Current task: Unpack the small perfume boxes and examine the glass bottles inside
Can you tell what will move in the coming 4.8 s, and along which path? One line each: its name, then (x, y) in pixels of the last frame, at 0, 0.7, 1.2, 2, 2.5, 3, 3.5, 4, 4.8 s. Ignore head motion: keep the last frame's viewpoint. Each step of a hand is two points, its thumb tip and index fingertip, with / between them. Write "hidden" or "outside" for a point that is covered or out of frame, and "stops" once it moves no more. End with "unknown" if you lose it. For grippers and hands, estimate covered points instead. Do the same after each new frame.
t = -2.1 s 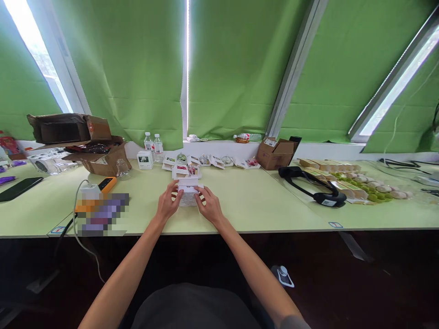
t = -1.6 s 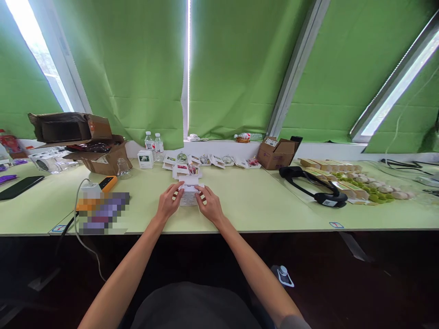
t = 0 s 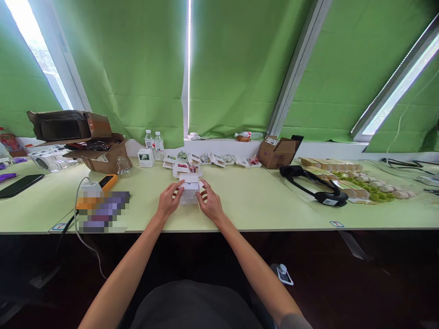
right hand: (199, 194)/(202, 179) (199, 195)/(197, 183) (199, 195)/(197, 184) (199, 195)/(198, 184) (200, 194)/(195, 185) (199, 194)/(195, 186) (198, 193)/(195, 186) (199, 193)/(195, 186) (198, 193)/(199, 183)

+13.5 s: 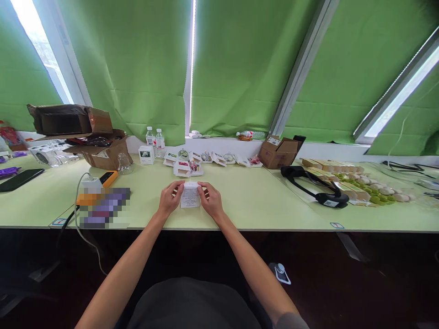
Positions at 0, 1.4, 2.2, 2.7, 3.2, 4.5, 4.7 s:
small white perfume box with yellow picture: (190, 195) (190, 195) (190, 193) (191, 192) (180, 187) (148, 169) (147, 167)
left hand: (182, 187)/(186, 184) (183, 189)/(187, 184) (185, 193)/(189, 185) (191, 198)/(193, 187) (181, 195)/(177, 180) (143, 191)/(135, 185) (139, 191)/(129, 185)

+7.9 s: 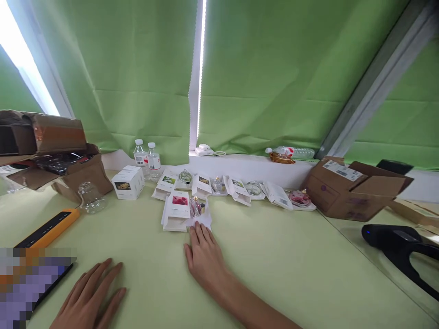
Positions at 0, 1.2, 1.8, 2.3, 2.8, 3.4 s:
white perfume box with pink picture, with paper and packet: (185, 210) (185, 210) (188, 225) (189, 228) (188, 232) (189, 239)
left hand: (116, 299)/(119, 266) (122, 324)/(127, 284) (162, 224)/(160, 231) (165, 222)/(165, 220) (164, 224)/(166, 219) (163, 228)/(166, 222)
right hand: (187, 245)/(191, 228) (186, 246)/(189, 230) (187, 266)/(188, 252) (188, 269)/(189, 258) (190, 273)/(191, 274) (191, 288)/(201, 300)

